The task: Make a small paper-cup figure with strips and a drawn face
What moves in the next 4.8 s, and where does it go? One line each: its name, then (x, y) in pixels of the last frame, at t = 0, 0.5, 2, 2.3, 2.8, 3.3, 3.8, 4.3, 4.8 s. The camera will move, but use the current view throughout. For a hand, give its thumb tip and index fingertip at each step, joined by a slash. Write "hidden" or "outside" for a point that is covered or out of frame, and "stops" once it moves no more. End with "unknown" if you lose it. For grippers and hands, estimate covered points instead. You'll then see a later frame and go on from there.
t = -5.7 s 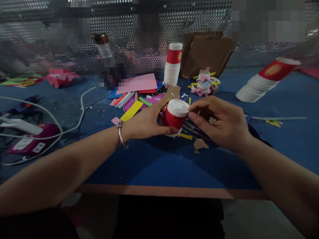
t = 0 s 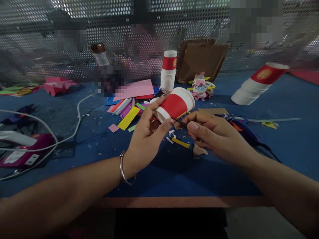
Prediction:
red and white paper cup: (175, 106) (172, 103) (173, 104) (181, 106) (182, 106) (185, 105) stops
left hand: (175, 119)/(166, 98) (176, 120)/(157, 107) (176, 123)/(157, 112) (181, 131)/(165, 112) (185, 127)/(167, 111) (188, 127)/(170, 112) (187, 125)/(170, 107) (179, 116)/(173, 105) (181, 120)/(174, 108)
right hand: (184, 122)/(180, 129) (184, 123)/(183, 133) (183, 122)/(187, 137) (182, 119)/(187, 135) (185, 114)/(189, 132) (188, 114)/(189, 129) (186, 116)/(189, 131) (186, 120)/(188, 135) (184, 124)/(188, 137)

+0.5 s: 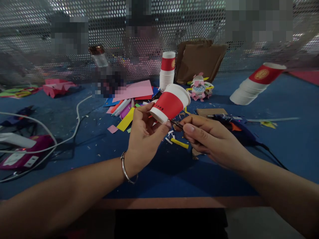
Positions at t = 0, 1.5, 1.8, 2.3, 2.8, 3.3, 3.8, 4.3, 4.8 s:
red and white paper cup: (170, 104) (172, 105) (179, 107) (180, 107) (183, 106) (185, 104) stops
left hand: (174, 121)/(155, 108) (174, 124)/(156, 113) (180, 132)/(163, 113) (183, 128)/(165, 112) (186, 128)/(168, 113) (185, 126)/(168, 108) (177, 117)/(171, 106) (179, 121)/(172, 109) (181, 127)/(173, 110)
right hand: (182, 124)/(182, 134) (181, 123)/(185, 138) (180, 120)/(185, 136) (183, 115)/(187, 133) (185, 115)/(187, 130) (184, 117)/(187, 132) (184, 121)/(186, 136) (182, 125)/(186, 137) (185, 123)/(188, 139)

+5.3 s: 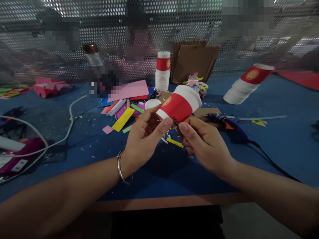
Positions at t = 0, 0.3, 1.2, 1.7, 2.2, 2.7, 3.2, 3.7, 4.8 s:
left hand: (173, 119)/(169, 106) (175, 123)/(173, 107) (179, 131)/(172, 107) (178, 131)/(171, 107) (176, 124)/(171, 103) (178, 131)/(172, 108) (176, 128)/(170, 104) (178, 132)/(172, 105) (177, 124)/(172, 103)

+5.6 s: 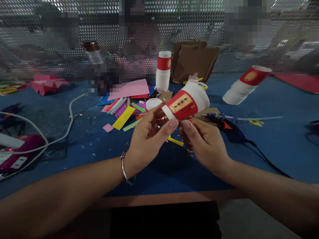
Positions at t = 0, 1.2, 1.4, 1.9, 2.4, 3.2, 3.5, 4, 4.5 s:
red and white paper cup: (186, 104) (184, 104) (184, 105) (184, 105) (184, 105) (180, 104) (182, 103) (178, 103) (179, 105)
left hand: (179, 120)/(175, 106) (182, 128)/(166, 109) (180, 129)/(168, 109) (178, 125)/(168, 109) (177, 123)/(166, 112) (178, 124)/(164, 115) (180, 127)/(165, 116) (179, 127)/(163, 117) (179, 128)/(166, 116)

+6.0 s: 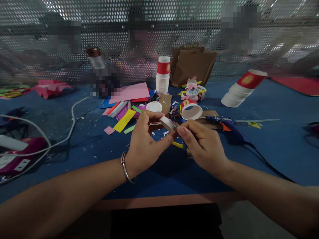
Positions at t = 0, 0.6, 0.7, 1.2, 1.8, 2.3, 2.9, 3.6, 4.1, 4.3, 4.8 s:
red and white paper cup: (154, 108) (154, 108) (154, 108) (154, 108) (154, 108) (154, 114) (174, 114) (170, 107) stops
dark red-handled scissors: (175, 124) (184, 119) (183, 118) (175, 122) (189, 115) (186, 115) (197, 110) (176, 121) (173, 123) stops
round white paper cup base: (168, 123) (170, 124) (171, 127) (167, 124) (172, 140) (170, 142) stops
left hand: (179, 135)/(162, 119) (177, 134)/(165, 117) (175, 135)/(167, 117) (169, 134)/(169, 114) (164, 142)/(169, 132) (157, 115)/(155, 100) (175, 128)/(163, 107) (171, 120)/(157, 105) (172, 122)/(157, 107) (172, 122)/(158, 107) (171, 122)/(153, 108)
right hand: (176, 127)/(178, 138) (185, 118)/(186, 132) (185, 116)/(186, 130) (178, 122)/(180, 136) (189, 110)/(189, 125) (186, 110)/(186, 124) (183, 111)/(192, 112) (178, 122)/(176, 128) (175, 121)/(176, 134) stops

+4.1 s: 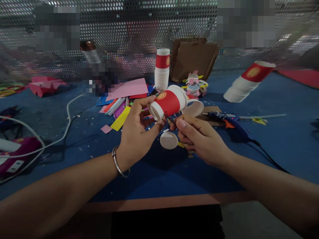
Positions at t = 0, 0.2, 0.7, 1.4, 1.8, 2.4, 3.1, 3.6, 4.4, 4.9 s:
red and white paper cup: (168, 103) (168, 102) (168, 101) (173, 105) (175, 107) (176, 109) (177, 108) (177, 107) (180, 105) (181, 106)
dark red-handled scissors: (172, 121) (172, 121) (172, 121) (174, 125) stops
left hand: (171, 119)/(155, 103) (171, 119)/(156, 103) (171, 120)/(151, 104) (173, 128)/(157, 109) (177, 128)/(158, 113) (178, 129)/(160, 116) (171, 121)/(159, 115) (175, 123)/(161, 113) (176, 124)/(165, 109) (174, 122)/(172, 101)
right hand: (174, 119)/(176, 132) (174, 119)/(176, 134) (174, 119)/(176, 134) (173, 118)/(176, 133) (175, 116)/(177, 133) (174, 120)/(180, 137) (175, 119)/(181, 139) stops

